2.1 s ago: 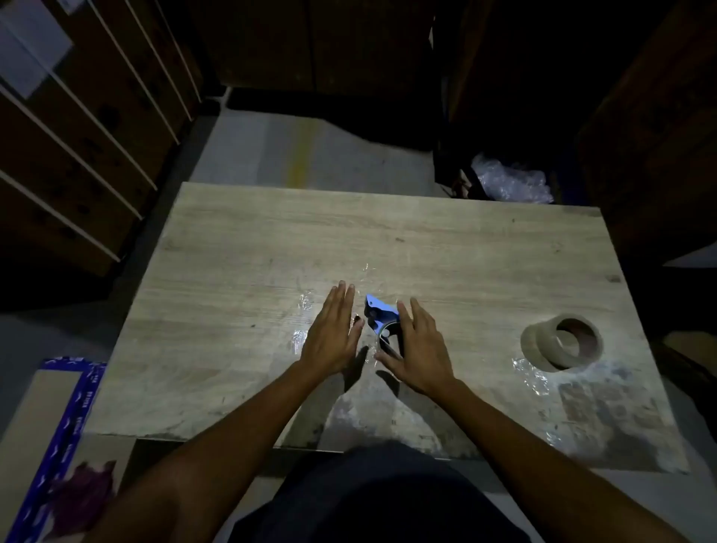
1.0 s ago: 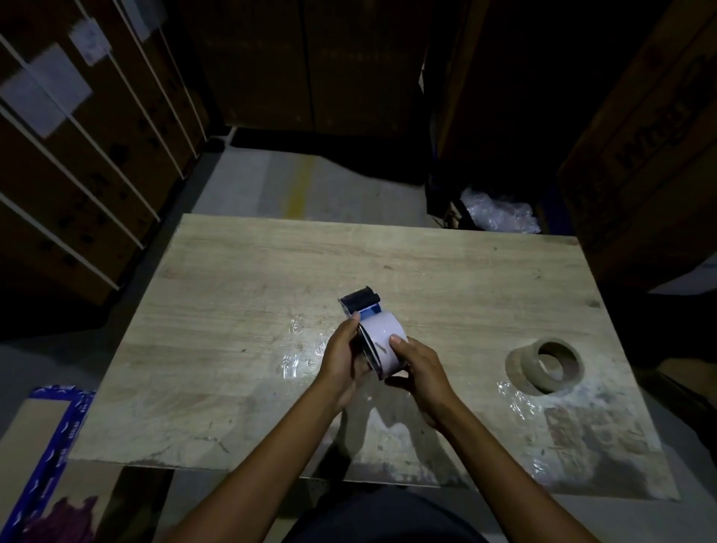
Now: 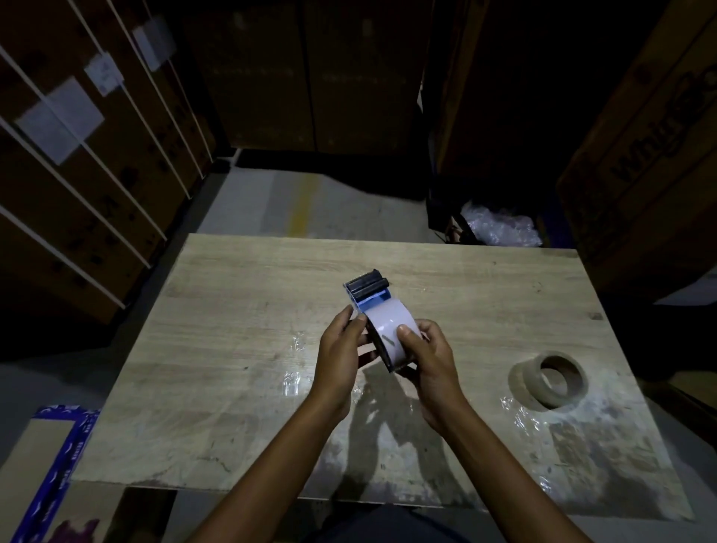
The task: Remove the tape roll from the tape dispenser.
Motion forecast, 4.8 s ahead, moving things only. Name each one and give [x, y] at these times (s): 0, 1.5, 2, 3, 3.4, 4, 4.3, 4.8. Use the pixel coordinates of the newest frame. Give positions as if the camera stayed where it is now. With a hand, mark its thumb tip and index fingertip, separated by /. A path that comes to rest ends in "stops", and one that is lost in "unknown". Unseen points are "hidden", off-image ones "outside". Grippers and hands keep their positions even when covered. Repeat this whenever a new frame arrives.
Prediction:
blue tape dispenser: [375, 307] [407, 292] [413, 301] [407, 301] [394, 321] [372, 343] [367, 347] [360, 348]
empty tape roll core: [393, 331] [412, 330] [441, 339] [410, 342] [401, 353] [372, 374] [368, 375] [354, 375]
left hand: [365, 314]/[377, 305] [378, 301]/[404, 308] [404, 317]/[398, 314] [399, 313]/[400, 297] [388, 338]/[390, 328] [369, 359]/[372, 352] [368, 362]/[367, 358] [346, 351]/[360, 357]
right hand: [399, 330]/[399, 329] [437, 331]/[434, 304] [442, 334]/[413, 315] [437, 324]/[427, 299] [416, 335]/[411, 323] [391, 357]/[386, 352] [375, 360]/[378, 342] [354, 399]/[358, 345]

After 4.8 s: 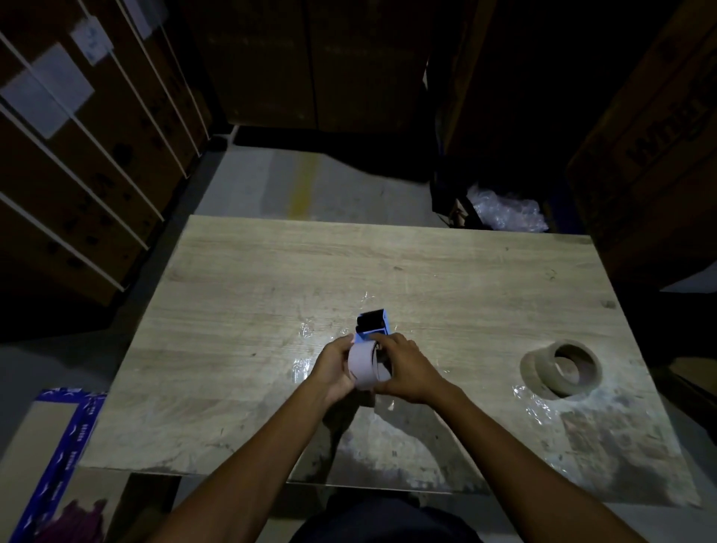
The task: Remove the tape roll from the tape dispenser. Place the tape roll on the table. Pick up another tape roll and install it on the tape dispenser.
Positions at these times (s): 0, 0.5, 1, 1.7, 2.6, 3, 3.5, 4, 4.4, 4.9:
blue tape dispenser: [372, 336] [357, 322] [348, 345] [375, 357] [389, 350] stops
empty tape roll core: [366, 364] [362, 357] [378, 355] [401, 353] [484, 312] [514, 294] [522, 293] stops
left hand: [358, 339]/[371, 345] [356, 334]/[356, 322] [349, 348]/[353, 334] [368, 360]/[368, 357] [463, 290]/[465, 294] [491, 279]/[498, 279] [500, 293]/[506, 281] [504, 301]/[509, 289] [500, 312]/[498, 296] [508, 356]/[512, 345]
right hand: [368, 388]/[371, 333] [359, 365]/[372, 325] [368, 366]/[382, 331] [389, 367]/[415, 322] [474, 326]/[508, 283] [503, 304]/[540, 270] [517, 309]/[544, 283] [532, 313]/[536, 299] [553, 318]/[571, 305] [541, 366]/[589, 342]

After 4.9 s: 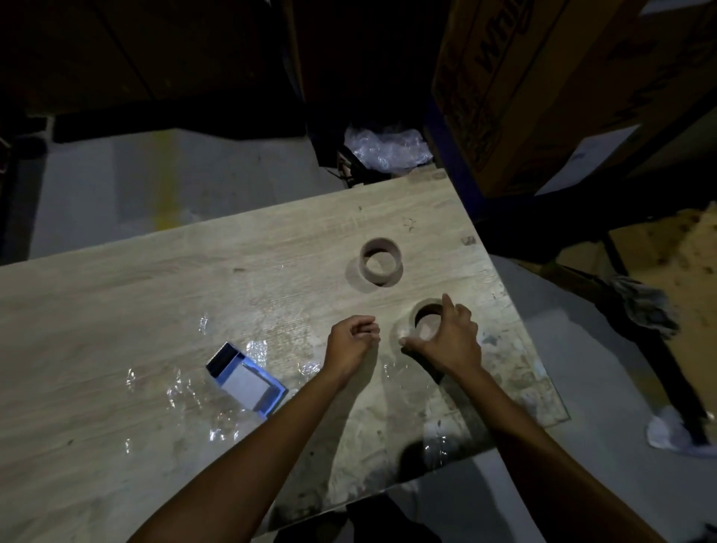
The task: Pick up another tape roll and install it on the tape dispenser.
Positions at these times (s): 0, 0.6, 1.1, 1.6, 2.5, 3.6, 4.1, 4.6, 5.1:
blue tape dispenser: [247, 380] [247, 380] [240, 371] [243, 373] [235, 358] [210, 375] [236, 368] stops
full clear tape roll: [428, 325] [372, 334] [282, 360] [279, 368] [247, 380] [211, 398] [241, 417] [241, 392] [230, 366]
left hand: [370, 338]/[374, 323] [323, 338]/[325, 328] [245, 369]/[228, 366] [249, 373]/[242, 367] [220, 386]/[223, 381] [171, 398]/[180, 390] [236, 425]/[232, 413] [227, 426]/[221, 422] [211, 384]/[215, 383]
right hand: [401, 340]/[447, 295] [341, 353]/[385, 304] [258, 389]/[302, 323] [254, 395]/[302, 331] [217, 413]/[268, 346] [183, 432]/[244, 355] [221, 424]/[238, 409] [221, 400]/[245, 376] [197, 379]/[255, 336]

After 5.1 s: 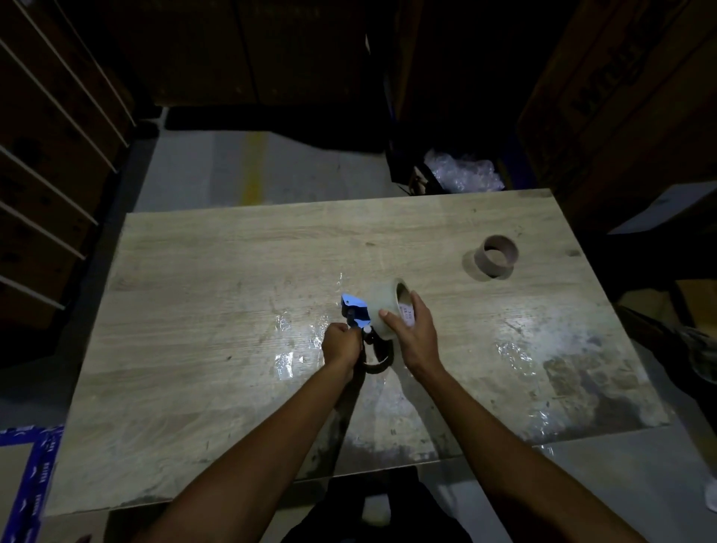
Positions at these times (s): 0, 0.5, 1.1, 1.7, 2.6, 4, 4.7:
blue tape dispenser: [365, 326] [377, 316] [404, 300] [415, 302] [403, 247] [394, 248] [387, 258]
full clear tape roll: [392, 309] [405, 303] [462, 283] [492, 268] [425, 296] [398, 297] [397, 306]
left hand: [356, 328]/[355, 330] [371, 323]/[370, 326] [394, 302]/[397, 308] [418, 301]/[427, 302] [393, 262]/[429, 266] [400, 264]/[414, 269] [396, 281]/[391, 256]
right hand: [379, 309]/[408, 291] [406, 297]/[403, 298] [473, 277]/[451, 286] [503, 264]/[487, 266] [432, 321]/[432, 260] [395, 255]/[396, 257] [399, 265]/[392, 264]

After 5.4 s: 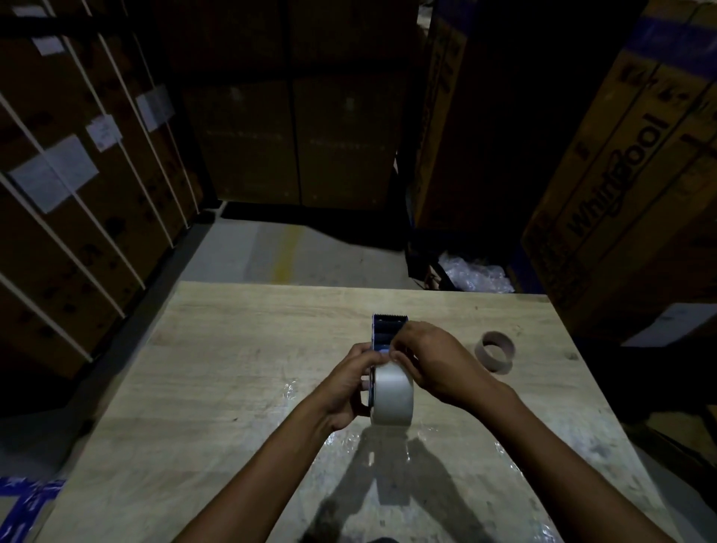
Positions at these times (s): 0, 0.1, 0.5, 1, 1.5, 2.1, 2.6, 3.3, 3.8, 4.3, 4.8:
blue tape dispenser: [385, 347] [386, 347] [391, 350] [402, 344] [412, 349] [410, 351] [407, 351] [393, 360] [381, 358] stops
full clear tape roll: [392, 392] [396, 392] [400, 395] [414, 387] [426, 394] [429, 393] [428, 394] [413, 402] [402, 400] stops
left hand: [388, 360]/[389, 354] [392, 361]/[392, 354] [394, 365]/[395, 354] [414, 368]/[402, 346] [417, 366]/[414, 351] [424, 372]/[409, 348] [418, 363]/[412, 350] [415, 397]/[400, 358] [405, 396]/[391, 357] [403, 392]/[390, 353] [409, 393]/[395, 355]
right hand: [389, 348]/[391, 351] [390, 346]/[392, 348] [400, 354]/[396, 355] [418, 349]/[415, 349] [424, 359]/[415, 358] [423, 347]/[420, 351] [417, 365]/[412, 359] [397, 368]/[390, 369] [392, 364]/[391, 371] [392, 362]/[391, 368] [394, 359]/[394, 365]

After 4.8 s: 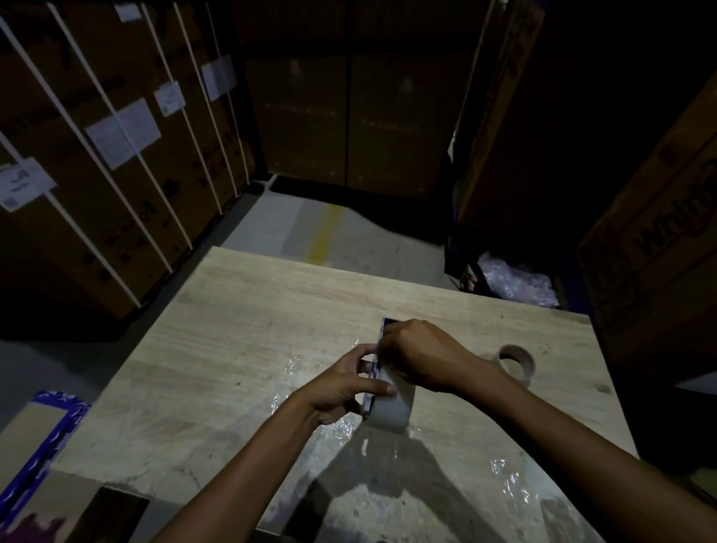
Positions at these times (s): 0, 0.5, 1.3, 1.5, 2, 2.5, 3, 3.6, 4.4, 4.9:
blue tape dispenser: [379, 350] [377, 349] [383, 354] [385, 357] [386, 361] [388, 362] [392, 357] [403, 385] [392, 370] [396, 367]
full clear tape roll: [391, 397] [388, 395] [389, 400] [389, 404] [389, 408] [389, 410] [394, 403] [403, 432] [393, 421] [396, 419]
left hand: [395, 394]/[392, 352] [389, 392]/[387, 348] [390, 396]/[390, 354] [391, 400]/[392, 357] [391, 404]/[391, 360] [392, 406]/[390, 361] [397, 401]/[392, 356] [408, 438]/[399, 384] [408, 399]/[396, 369] [416, 400]/[402, 358]
right hand: [385, 357]/[385, 363] [381, 361]/[379, 361] [390, 371]/[384, 360] [400, 365]/[395, 369] [397, 374]/[400, 378] [397, 376]/[401, 380] [404, 370]/[404, 366] [412, 360]/[414, 361] [402, 375]/[401, 374] [401, 337]/[410, 339]

